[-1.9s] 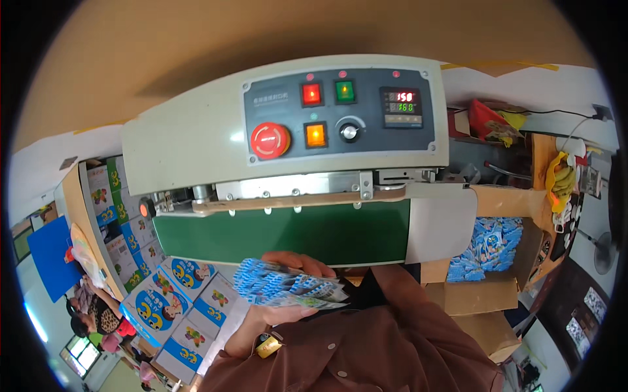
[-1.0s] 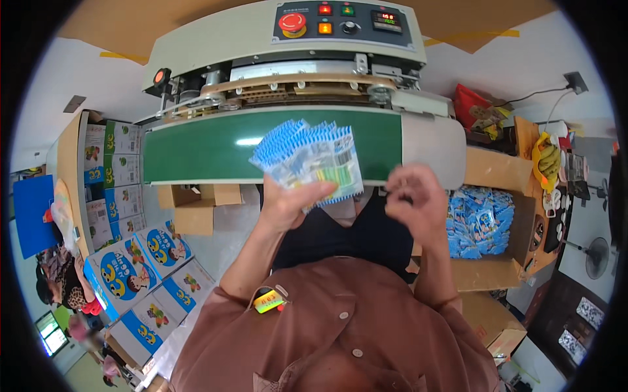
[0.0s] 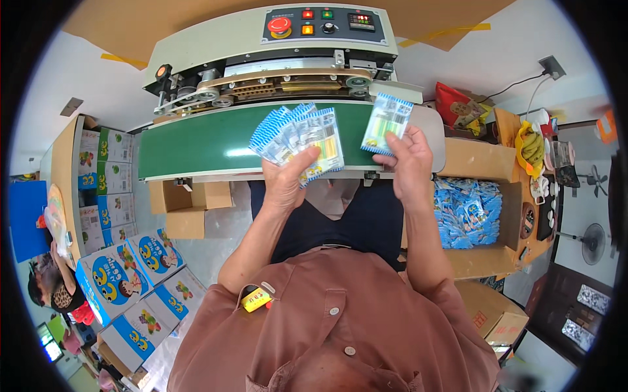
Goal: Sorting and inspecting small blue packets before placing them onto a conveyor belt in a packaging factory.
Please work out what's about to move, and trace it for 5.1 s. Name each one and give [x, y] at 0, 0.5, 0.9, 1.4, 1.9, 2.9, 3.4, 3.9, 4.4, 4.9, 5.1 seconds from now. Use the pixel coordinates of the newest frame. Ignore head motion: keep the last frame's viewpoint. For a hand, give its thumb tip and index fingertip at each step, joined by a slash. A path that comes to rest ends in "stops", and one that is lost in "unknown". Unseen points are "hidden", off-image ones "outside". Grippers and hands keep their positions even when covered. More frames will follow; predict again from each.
stack of small blue packets: [299, 142] [299, 137] [302, 130] [306, 129] [307, 130] [308, 127] [313, 127] [314, 125] [309, 126] [318, 125] [313, 124]
small blue packet: [387, 123] [369, 108] [314, 96] [314, 96] [314, 96] hidden hidden hidden hidden hidden hidden
small blue packet: hidden hidden hidden [377, 119] [360, 104] [217, 115] [217, 115] hidden hidden hidden hidden
small blue packet: hidden hidden hidden hidden hidden [385, 106] [161, 126] stops
small blue packet: hidden hidden hidden hidden hidden hidden hidden [379, 117] [361, 108] [282, 108] [282, 108]
small blue packet: hidden hidden hidden hidden hidden hidden hidden hidden hidden [341, 127] [358, 124]
left hand: [317, 150]/[305, 125] [316, 147]/[306, 121] [319, 140]/[310, 116] [324, 138]/[315, 116] [328, 141]/[320, 116] [328, 134]/[323, 117] [333, 140]/[329, 120] [336, 140]/[333, 122] [332, 141]/[327, 122] [346, 141]/[340, 122] [340, 136]/[335, 121]
right hand: [390, 133]/[390, 126] [373, 112]/[371, 108] [358, 114]/[357, 108] [385, 124]/[382, 120] [369, 103]/[368, 103] [392, 109]/[385, 110] [365, 109]/[363, 107] [381, 121]/[376, 118] [365, 108]/[364, 107] [355, 130]/[350, 128] [367, 127]/[363, 124]

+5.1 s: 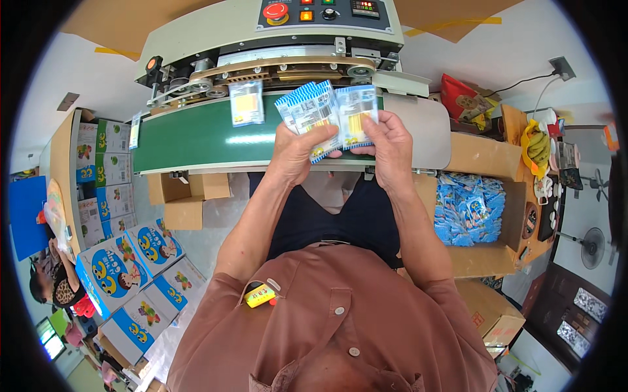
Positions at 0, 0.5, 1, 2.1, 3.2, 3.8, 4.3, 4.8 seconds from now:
small blue packet: [357, 116] [373, 102] [304, 83] [304, 83] hidden hidden hidden hidden
small blue packet: hidden hidden hidden [373, 97] [209, 108] [209, 108] hidden hidden
small blue packet: hidden hidden hidden hidden [379, 102] [308, 82] stops
small blue packet: hidden hidden hidden hidden hidden hidden [344, 116] [385, 101]
left hand: [338, 129]/[333, 112] [321, 127]/[321, 109] [337, 134]/[330, 112] [319, 122]/[316, 106] [325, 121]/[322, 106] [337, 122]/[332, 109] [338, 122]/[332, 110] [317, 117]/[319, 105]
right hand: [368, 119]/[363, 115] [378, 100]/[376, 97] [358, 109]/[353, 106] [389, 99]/[384, 99] [384, 104]/[380, 103] [363, 110]/[356, 108] [363, 119]/[357, 117] [399, 107]/[396, 106]

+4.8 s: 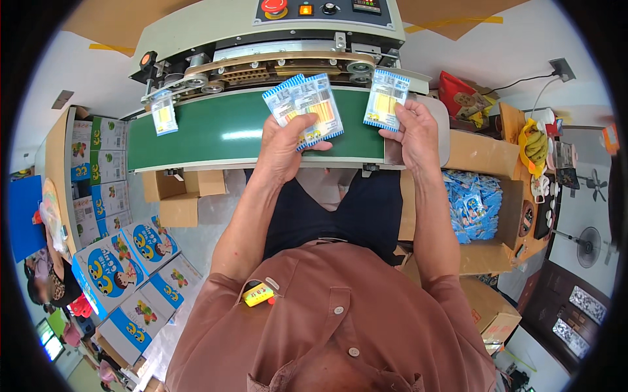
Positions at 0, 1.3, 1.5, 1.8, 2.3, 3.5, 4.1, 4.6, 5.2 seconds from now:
stack of small blue packets: [305, 110] [305, 109] [310, 112] [320, 109] [312, 111] [323, 112] [324, 113] [339, 114] [367, 98]
small blue packet: [387, 99] [199, 107] [199, 107] [199, 107] hidden hidden hidden hidden hidden
small blue packet: hidden [364, 96] [339, 92] [339, 92] [339, 92] hidden hidden hidden hidden
small blue packet: hidden hidden hidden [353, 112] [369, 97] [188, 108] [188, 108] hidden hidden
small blue packet: hidden hidden hidden hidden hidden hidden [381, 98] [211, 107] [211, 107]
left hand: [317, 114]/[319, 101] [324, 118]/[325, 106] [326, 119]/[328, 107] [344, 121]/[344, 109] [328, 118]/[331, 109] [338, 120]/[338, 113] [338, 118]/[341, 115] [351, 129]/[353, 127] [346, 137]/[351, 142]
right hand: [400, 105]/[397, 104] [371, 93]/[364, 94] [360, 93]/[353, 95] [366, 116]/[356, 112] [376, 95]/[369, 96] [368, 94]/[358, 96] [386, 93]/[378, 93] [367, 101]/[356, 100] [371, 92]/[364, 93]

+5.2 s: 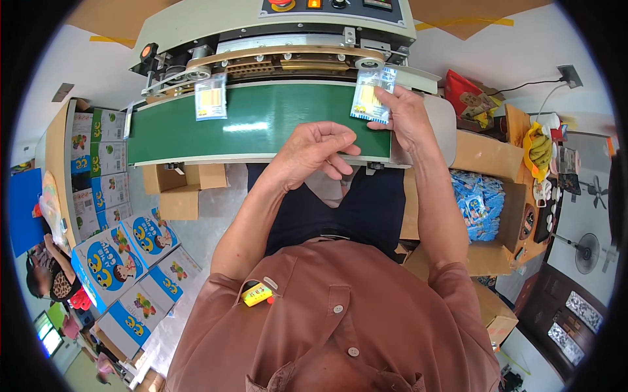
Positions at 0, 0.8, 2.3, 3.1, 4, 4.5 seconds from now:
stack of small blue packets: [373, 94] [273, 92] hidden hidden hidden hidden
stack of small blue packets: hidden hidden hidden [474, 216] [438, 132] [409, 124]
left hand: [350, 134]/[355, 139] [382, 200]/[384, 196] [386, 215]/[384, 211] [423, 221]/[429, 195] [434, 150]/[432, 123] [424, 148]/[421, 125]
right hand: [377, 88]/[370, 89] [477, 209]/[485, 205] [450, 224]/[453, 205] [482, 226]/[480, 207] [442, 148]/[448, 125] [443, 140]/[434, 129]

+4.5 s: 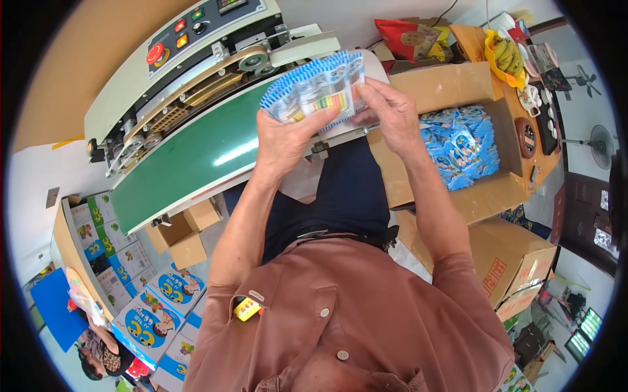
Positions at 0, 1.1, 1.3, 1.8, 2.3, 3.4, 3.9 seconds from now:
stack of small blue packets: [316, 93] [219, 133] [217, 132] [227, 126] [215, 127] stops
small blue packet: hidden [274, 83] [250, 92] [173, 135] [173, 135] hidden hidden
small blue packet: hidden hidden hidden [272, 100] [289, 78] [151, 153] [151, 153]
left hand: [338, 110]/[327, 88] [237, 142]/[227, 121] [232, 143]/[225, 122] [246, 134]/[239, 114] [234, 132]/[227, 114] [247, 128]/[240, 113] [247, 131]/[241, 116]
right hand: [364, 90]/[351, 83] [279, 85]/[277, 85] [257, 93]/[257, 92] [284, 99]/[277, 98] [302, 79]/[299, 78] [277, 98]/[272, 96] [277, 97]/[272, 95]

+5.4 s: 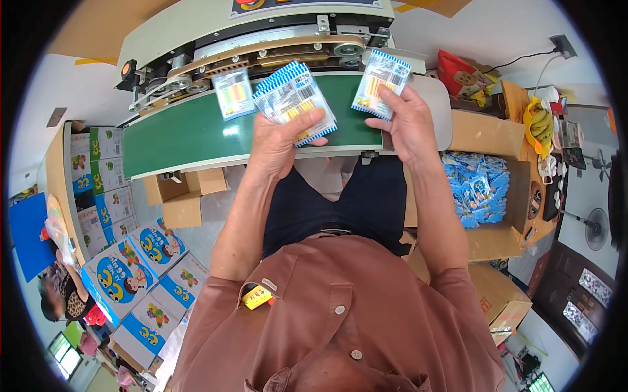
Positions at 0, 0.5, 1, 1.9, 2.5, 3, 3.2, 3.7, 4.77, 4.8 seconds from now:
small blue packet: [381, 84] [344, 79] [250, 87] [250, 87] hidden hidden hidden hidden hidden hidden
small blue packet: hidden hidden [352, 92] [221, 101] [139, 124] [139, 124] [139, 124] hidden hidden hidden
small blue packet: hidden hidden hidden [331, 96] [378, 89] [348, 82] [314, 83] [222, 96] stops
small blue packet: hidden hidden hidden hidden hidden hidden [322, 96] [381, 83] [205, 100] [205, 100]
left hand: [319, 113]/[315, 96] [310, 116]/[305, 96] [327, 111]/[323, 92] [321, 106]/[317, 92] [311, 101]/[307, 88] [306, 105]/[305, 91] [313, 106]/[310, 92] [317, 105]/[317, 95] [313, 101]/[318, 95] [313, 101]/[317, 95]
right hand: [380, 88]/[371, 82] [350, 74]/[345, 75] [357, 96]/[348, 91] [359, 85]/[348, 85] [393, 88]/[379, 87] [365, 68]/[354, 72] [357, 76]/[344, 79] [385, 82]/[377, 80] [381, 78]/[371, 79] [377, 78]/[368, 79]

